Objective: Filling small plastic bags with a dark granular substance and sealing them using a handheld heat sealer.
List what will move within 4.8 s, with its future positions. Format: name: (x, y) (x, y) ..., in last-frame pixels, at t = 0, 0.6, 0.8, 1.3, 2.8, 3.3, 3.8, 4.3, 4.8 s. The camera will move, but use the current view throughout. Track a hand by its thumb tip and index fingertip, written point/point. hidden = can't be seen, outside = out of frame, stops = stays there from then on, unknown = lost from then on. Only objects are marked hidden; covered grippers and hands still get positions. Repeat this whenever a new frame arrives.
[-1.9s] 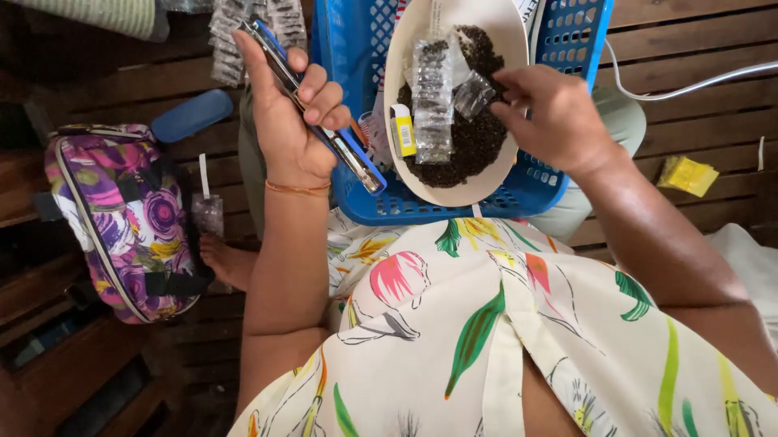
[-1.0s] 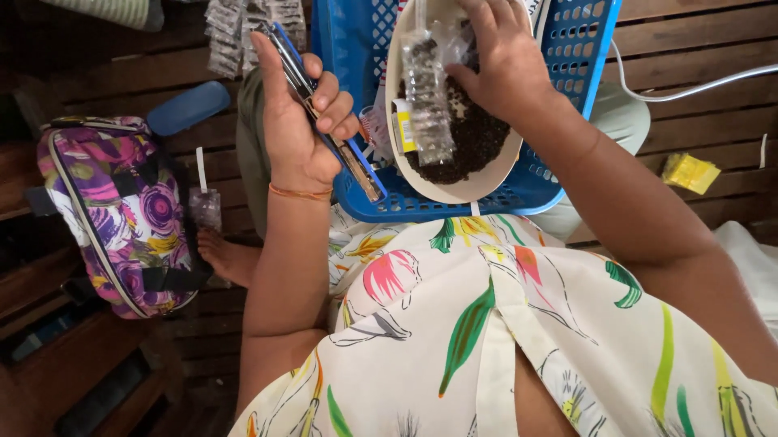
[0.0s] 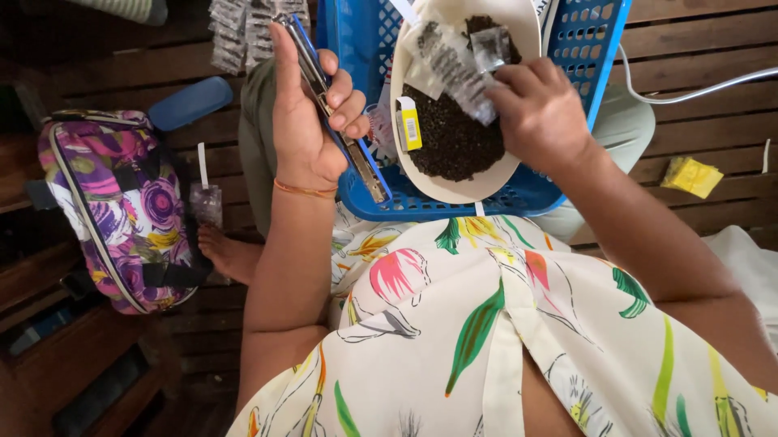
blue stapler: (334, 112) (344, 113) (354, 119) (312, 119) (405, 125) (431, 92) (489, 115) (444, 92) (445, 113)
strip of small filled plastic packets: (456, 73) (460, 44) stops
small yellow-green staple box: (411, 126) (411, 126) (411, 126) (411, 126) (472, 104) (476, 95) (492, 108) (468, 95) (469, 106)
left hand: (265, 41)/(324, 72) (282, 38)/(341, 73) (292, 44)/(350, 79) (231, 49)/(306, 83) (450, 126)/(443, 90) (471, 122)/(460, 86) (484, 137)/(497, 79) (465, 121)/(465, 69) (465, 136)/(472, 84)
right hand: (504, 103)/(488, 93) (457, 158)/(437, 135) (498, 85)/(484, 74) (518, 16)/(527, 6) (479, 135)/(489, 81) (506, 107)/(497, 66) (502, 90)/(485, 73) (493, 92)/(469, 78) (482, 106)/(478, 85)

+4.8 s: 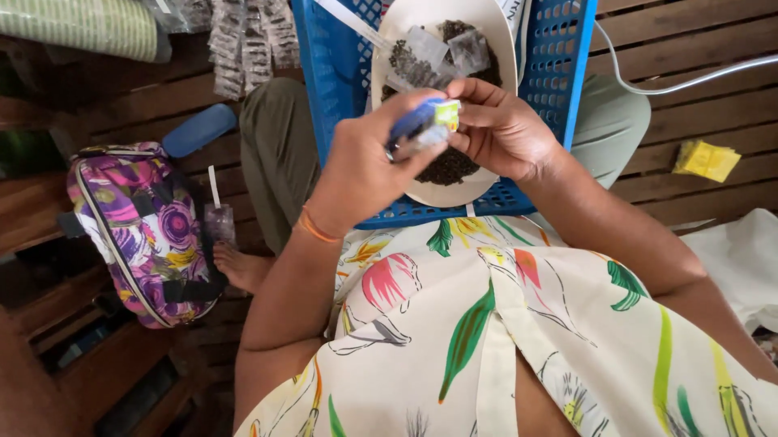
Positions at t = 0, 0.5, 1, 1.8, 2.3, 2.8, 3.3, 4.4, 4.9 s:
blue stapler: (413, 127) (401, 122) (403, 132) (407, 131) (379, 120) (379, 111) (428, 78) (446, 116) (427, 112)
small yellow-green staple box: (445, 115) (436, 115) (435, 118) (429, 117) (401, 101) (382, 93) (433, 58) (439, 61) (439, 61)
left hand: (435, 148)/(435, 98) (428, 142)/(424, 93) (428, 145)/(424, 96) (424, 143)/(418, 97) (387, 135)/(372, 93) (380, 127)/(357, 91) (424, 99)/(407, 45) (471, 141)/(472, 112) (452, 134)/(444, 100)
right hand: (458, 114)/(452, 94) (467, 104)/(442, 93) (462, 109)/(449, 96) (474, 108)/(450, 90) (472, 113)/(458, 87) (482, 119)/(461, 81) (485, 113)/(466, 82) (482, 111)/(449, 81) (470, 138)/(465, 87)

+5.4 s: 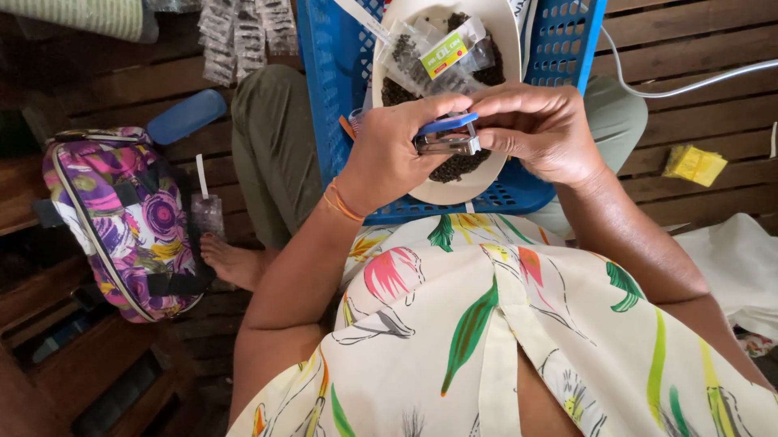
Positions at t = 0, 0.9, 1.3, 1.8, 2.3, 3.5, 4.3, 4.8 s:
blue stapler: (446, 134) (442, 139) (445, 148) (459, 160) (435, 84) (437, 130) (444, 127) (449, 119)
short strip of metal staples: hidden (471, 113) (471, 118) (473, 122) (478, 103) (489, 79) (474, 91) hidden
left hand: (462, 147)/(463, 102) (474, 131)/(471, 83) (475, 136)/(475, 89) (475, 136)/(479, 93) (434, 100)/(423, 66) (424, 54)/(453, 103) (425, 59)/(467, 94) (404, 77)/(450, 93)
right hand: (484, 143)/(481, 111) (486, 126)/(484, 110) (487, 132)/(487, 113) (492, 115)/(480, 97) (492, 112)/(489, 92) (494, 97)/(515, 74) (477, 110)/(490, 97) (457, 114)/(466, 91)

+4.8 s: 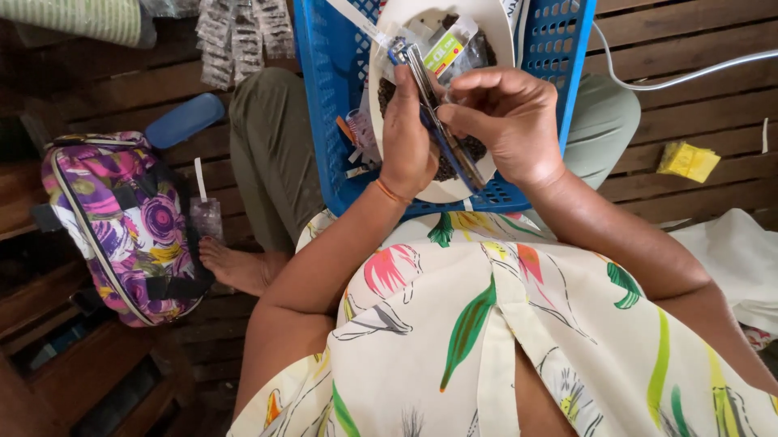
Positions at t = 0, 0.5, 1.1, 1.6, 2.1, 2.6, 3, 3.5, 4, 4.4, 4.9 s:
blue stapler: (440, 119) (436, 118) (433, 120) (430, 108) (436, 121) (445, 124) (448, 126) (452, 129) (455, 132) (457, 135) (459, 138)
left hand: (395, 78)/(440, 93) (398, 91)/(445, 69) (391, 90)/(443, 92) (398, 91)/(446, 93) (397, 93)/(447, 83) (405, 93)/(450, 75) (405, 91)/(453, 77) (404, 78)/(457, 96) (418, 85)/(461, 94) (419, 83)/(467, 100) (424, 84)/(469, 109)
right hand: (447, 114)/(456, 91) (441, 114)/(453, 104) (441, 124)/(451, 102) (451, 122)/(448, 106) (443, 116)/(447, 102) (446, 115)/(449, 101) (441, 113)/(449, 102) (454, 111)/(453, 90) (454, 106)/(463, 62) (453, 95)/(471, 44) (455, 87)/(479, 32)

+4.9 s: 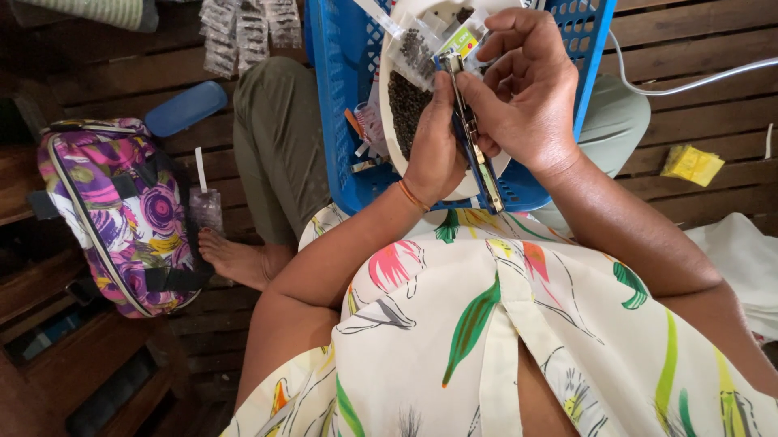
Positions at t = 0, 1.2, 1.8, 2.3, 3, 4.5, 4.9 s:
blue stapler: (470, 134) (455, 121) (468, 122) (463, 130) (477, 118) (480, 105) (488, 102)
left hand: (437, 77)/(482, 104) (412, 63)/(452, 89) (432, 76)/(473, 97) (428, 77)/(467, 107) (447, 83)/(484, 117) (457, 101)/(482, 85) (469, 106)/(486, 83)
right hand: (468, 81)/(496, 25) (506, 206)/(477, 186) (486, 174)/(481, 142) (478, 183)/(469, 154) (478, 135)/(484, 100) (462, 141)/(489, 102) (462, 132)/(491, 106)

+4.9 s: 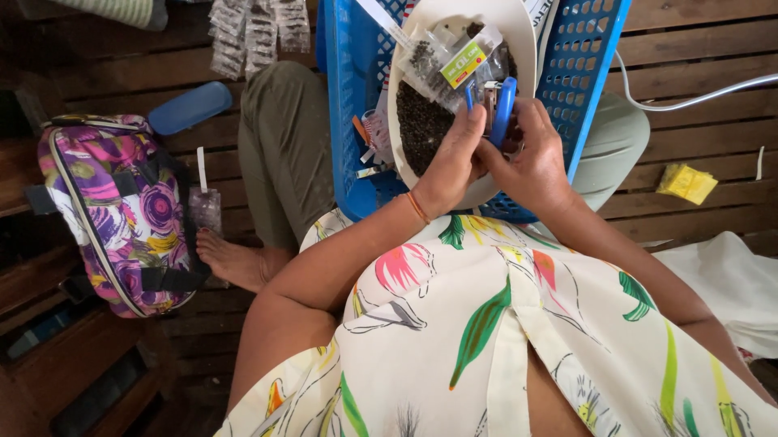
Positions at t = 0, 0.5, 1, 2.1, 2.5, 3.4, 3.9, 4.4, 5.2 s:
blue stapler: (495, 109) (500, 118) (454, 140) (453, 146) (455, 147) (455, 147) (448, 145) (451, 146) (460, 26)
strip of small filled plastic packets: (440, 73) (440, 73) (451, 77) (452, 55) (455, 60) (386, 94) (395, 119) (398, 125) (396, 131)
left hand: (476, 113)/(491, 91) (484, 124)/(499, 104) (420, 88)/(406, 56) (436, 30)/(424, 17) (470, 54)/(464, 32) (369, 52)/(372, 40) (384, 74)/(386, 60) (390, 84)/(395, 71) (385, 91)/(387, 77)
right hand: (469, 137)/(498, 114) (471, 139)/(494, 113) (471, 155)/(471, 137) (471, 159)/(465, 130) (472, 131)/(498, 79) (457, 170)/(456, 114) (468, 151)/(464, 130) (480, 147)/(472, 133) (478, 39)/(475, 9)

